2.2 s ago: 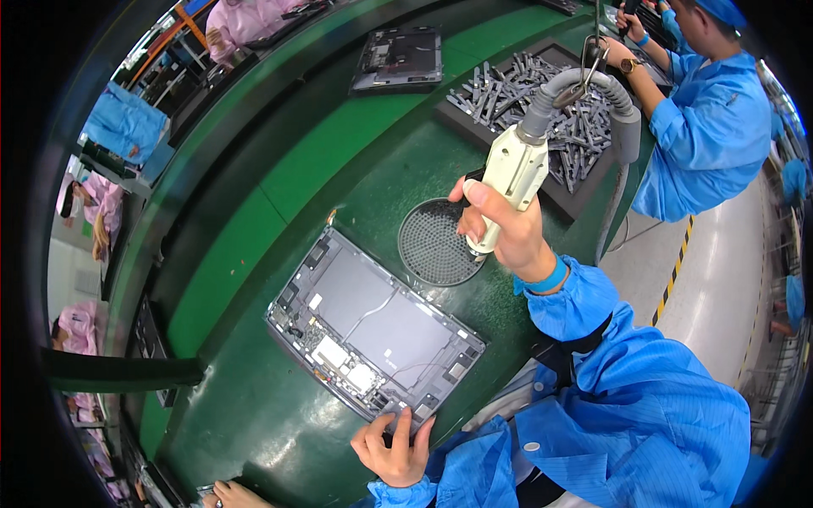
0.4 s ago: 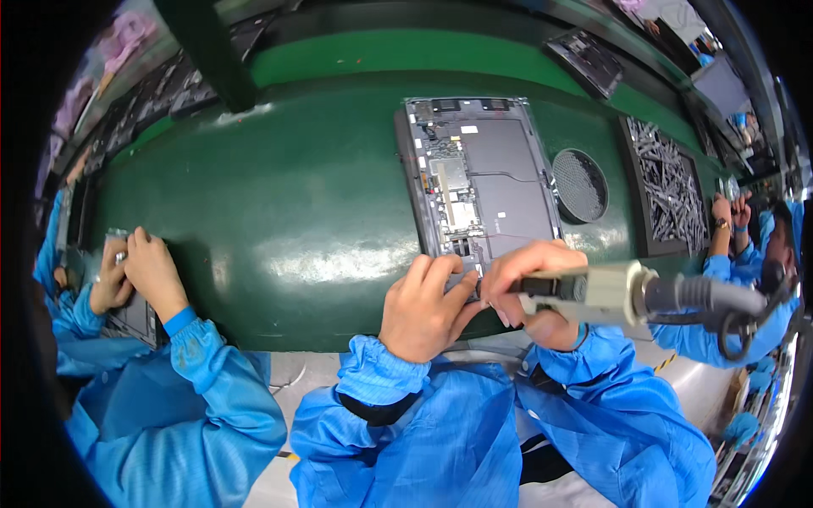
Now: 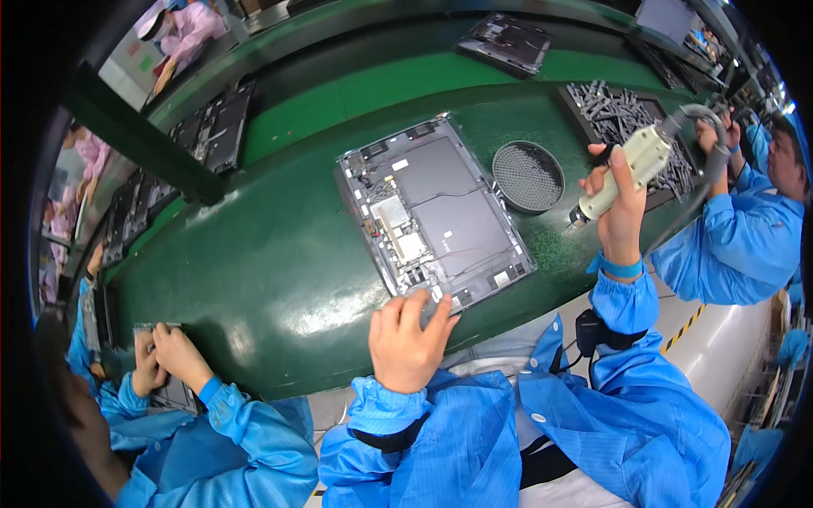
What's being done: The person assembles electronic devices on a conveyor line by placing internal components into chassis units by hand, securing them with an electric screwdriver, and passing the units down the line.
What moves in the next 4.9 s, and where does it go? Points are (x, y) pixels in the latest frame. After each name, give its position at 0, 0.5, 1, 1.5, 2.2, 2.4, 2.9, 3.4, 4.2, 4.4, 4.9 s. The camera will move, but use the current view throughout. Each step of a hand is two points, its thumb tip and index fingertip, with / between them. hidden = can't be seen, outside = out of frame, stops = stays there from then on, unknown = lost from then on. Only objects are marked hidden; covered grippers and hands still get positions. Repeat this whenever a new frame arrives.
gray open device chassis: (434, 216) (434, 216) (422, 212) (349, 76) (311, 84) stops
gray open device chassis with thick black cable: (504, 44) (504, 44) (504, 44) (504, 44) (471, 58) (477, 58) (442, 54) (412, 220) (435, 249) (435, 242) (435, 242)
small black wired component: hidden hidden hidden hidden hidden hidden hidden (421, 233) (460, 261) (470, 269) (462, 315)
left hand: (447, 321)/(446, 299) (407, 314)/(384, 305) (381, 289)/(367, 283) (321, 108)/(314, 112) (447, 70)/(421, 65) (447, 69)/(427, 78) (401, 59)/(403, 72) (374, 307)/(372, 295) (415, 330)/(400, 339) (441, 318)/(427, 318) (461, 325)/(446, 311)
right hand: (619, 151)/(595, 152) (547, 259)/(555, 257) (511, 261)/(504, 243) (542, 269)/(538, 256) (548, 278)/(551, 279) (548, 272)/(550, 272) (548, 266)/(550, 267) (560, 251)/(554, 252) (467, 259)/(468, 251) (476, 265)/(474, 259) (472, 306)/(468, 300)

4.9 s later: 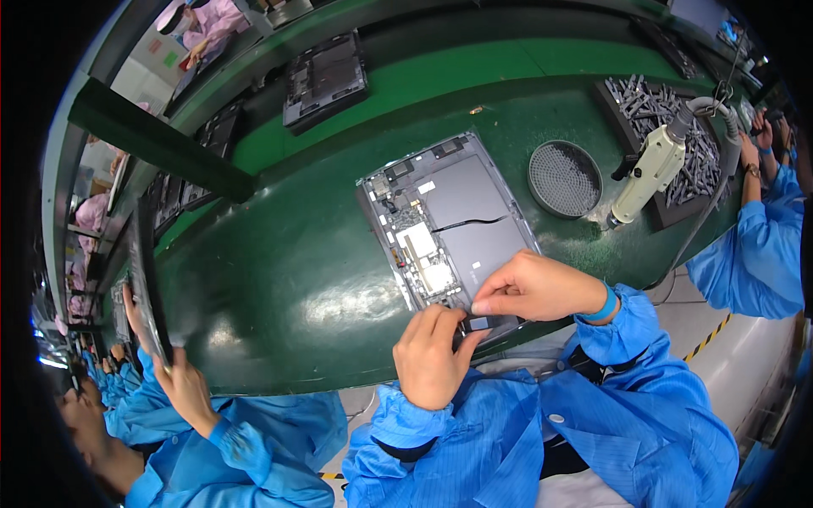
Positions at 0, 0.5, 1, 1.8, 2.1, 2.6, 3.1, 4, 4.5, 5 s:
cream electric screwdriver: (649, 173) (649, 173) (649, 173) (649, 173) (649, 173) (649, 173) (649, 173) (649, 173) (661, 190) (649, 181)
small black wired component: (478, 323) (467, 326) (473, 339) hidden hidden hidden hidden hidden hidden hidden
left hand: (476, 332)/(461, 318) (442, 336)/(450, 318) (435, 341)/(444, 326) (462, 358)/(459, 340) (461, 349)/(458, 331) (458, 349)/(457, 329) stops
right hand: (487, 315)/(485, 308) (497, 293)/(498, 277) (493, 336)/(488, 327) (596, 430)/(568, 448) (659, 482)/(618, 504) (629, 494)/outside (536, 338)/(517, 339) (648, 234)/(685, 219) (624, 170)/(624, 162) (609, 163)/(611, 157)

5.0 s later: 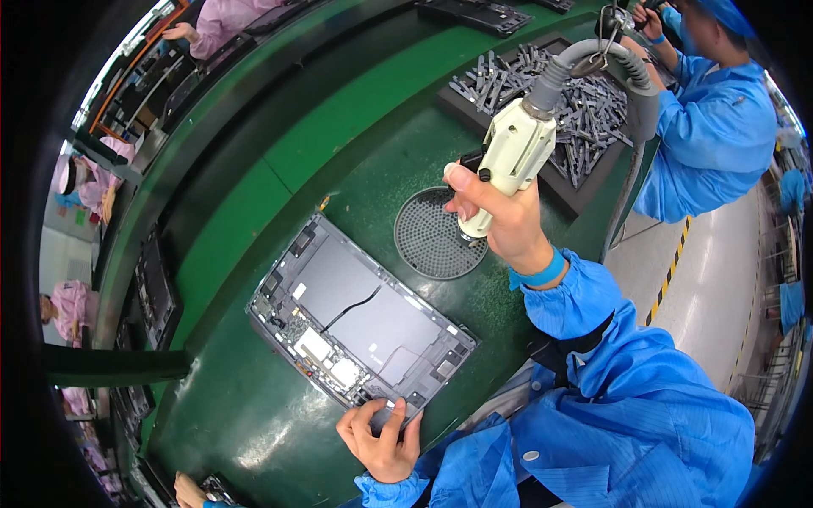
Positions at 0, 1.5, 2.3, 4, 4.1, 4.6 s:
cream electric screwdriver: (508, 165) (436, 394) (535, 164) (399, 417) (395, 418) (393, 438)
left hand: (415, 419)/(403, 407) (421, 407)/(406, 394) (419, 413)/(405, 403) (412, 419)/(382, 407) (412, 419)/(382, 406) (418, 417)/(391, 409)
right hand: (451, 174)/(456, 163) (408, 421)/(400, 390) (484, 156)/(491, 158) (387, 434)/(369, 399) (383, 437)/(369, 402) (386, 453)/(368, 418)

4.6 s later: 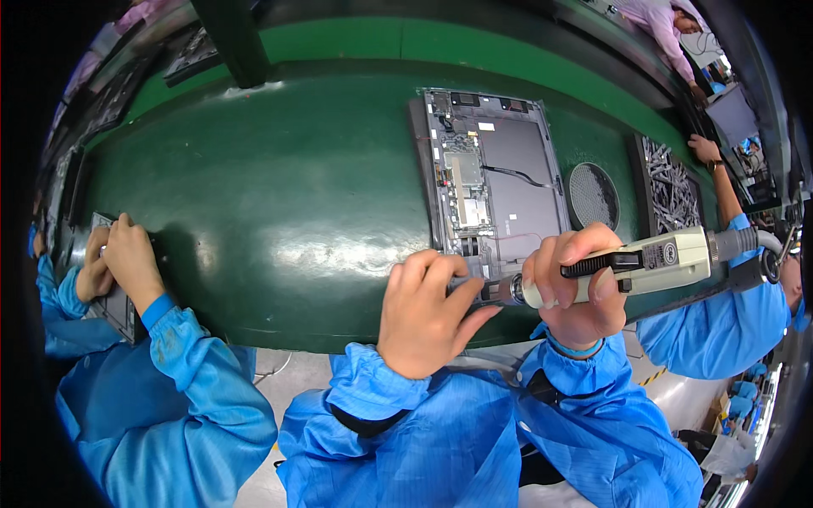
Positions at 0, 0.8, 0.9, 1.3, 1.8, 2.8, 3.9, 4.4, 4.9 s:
cream electric screwdriver: (631, 267) (636, 268) (635, 268) (622, 262) (617, 259) (690, 242) (687, 258) stops
gray open device chassis with thick black cable: (490, 188) (490, 188) (490, 188) (490, 188) (490, 188) (490, 188) (500, 190) (493, 103) (491, 45)
left hand: (479, 312)/(479, 281) (486, 304)/(486, 292) (486, 307)/(487, 291) (468, 311)/(474, 274) (469, 312)/(475, 273) (479, 297)/(469, 257) (435, 253)/(417, 242) (407, 163)/(414, 164) (418, 186)/(411, 187)
right hand: (608, 280)/(566, 250) (614, 289)/(573, 255) (615, 288)/(571, 256) (587, 277)/(551, 252) (580, 276)/(549, 248) (670, 217)/(660, 214) (557, 256)/(552, 248) (549, 145)/(534, 131) (527, 80)/(525, 78)

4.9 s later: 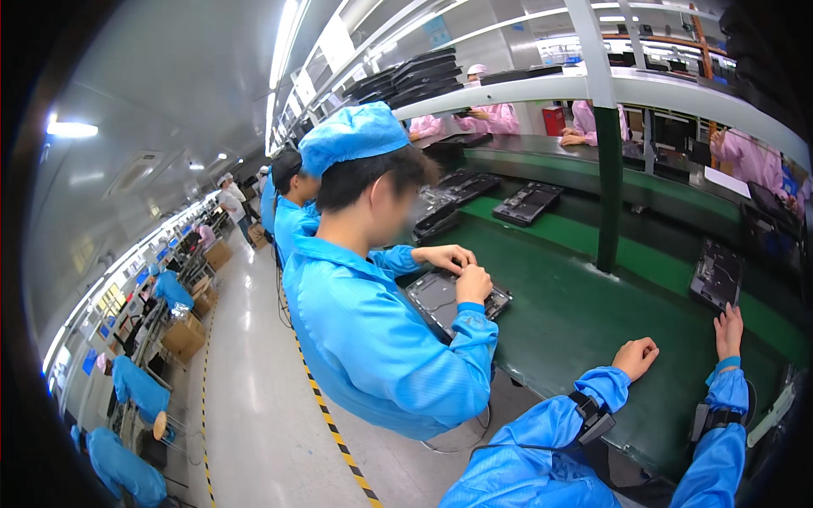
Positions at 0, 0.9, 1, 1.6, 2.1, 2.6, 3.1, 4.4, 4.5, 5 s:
gray open device chassis with thick black cable: (716, 276) (714, 257) stops
left hand: (655, 349)/(651, 349) (674, 348)/(670, 348) (676, 347)/(671, 348) (681, 356)/(677, 358) (684, 355)/(680, 358) (673, 366)/(668, 365) (678, 368)/(681, 366) (681, 334)/(681, 340) stops
right hand: (729, 304)/(731, 304) (687, 383)/(682, 388) (686, 384)/(681, 390) (689, 401)/(686, 408) (690, 412)/(686, 421) (694, 363)/(691, 363) (690, 364)/(688, 363) (714, 362)/(712, 365) (766, 370)/(757, 375) unknown

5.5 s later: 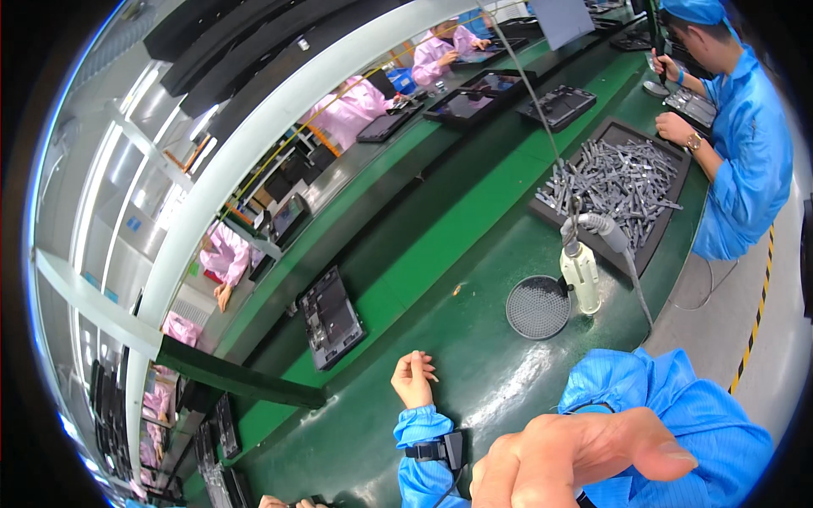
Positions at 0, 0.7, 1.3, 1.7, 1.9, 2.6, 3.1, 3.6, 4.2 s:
left hand: (414, 351)/(421, 353) (416, 347)/(423, 349) (423, 346)/(430, 348) (429, 335)/(436, 336) (429, 338)/(435, 337) (483, 337)/(483, 336) (486, 347)/(484, 342) (482, 349)/(482, 343) (480, 345)/(480, 339)
right hand: (709, 438)/outside (683, 486)/outside (645, 500)/(589, 506) (575, 503)/(598, 458) (573, 417)/(581, 392) (492, 323)/(492, 319) (494, 338)/(493, 336) (495, 358)/(492, 354) (554, 402)/(568, 404)

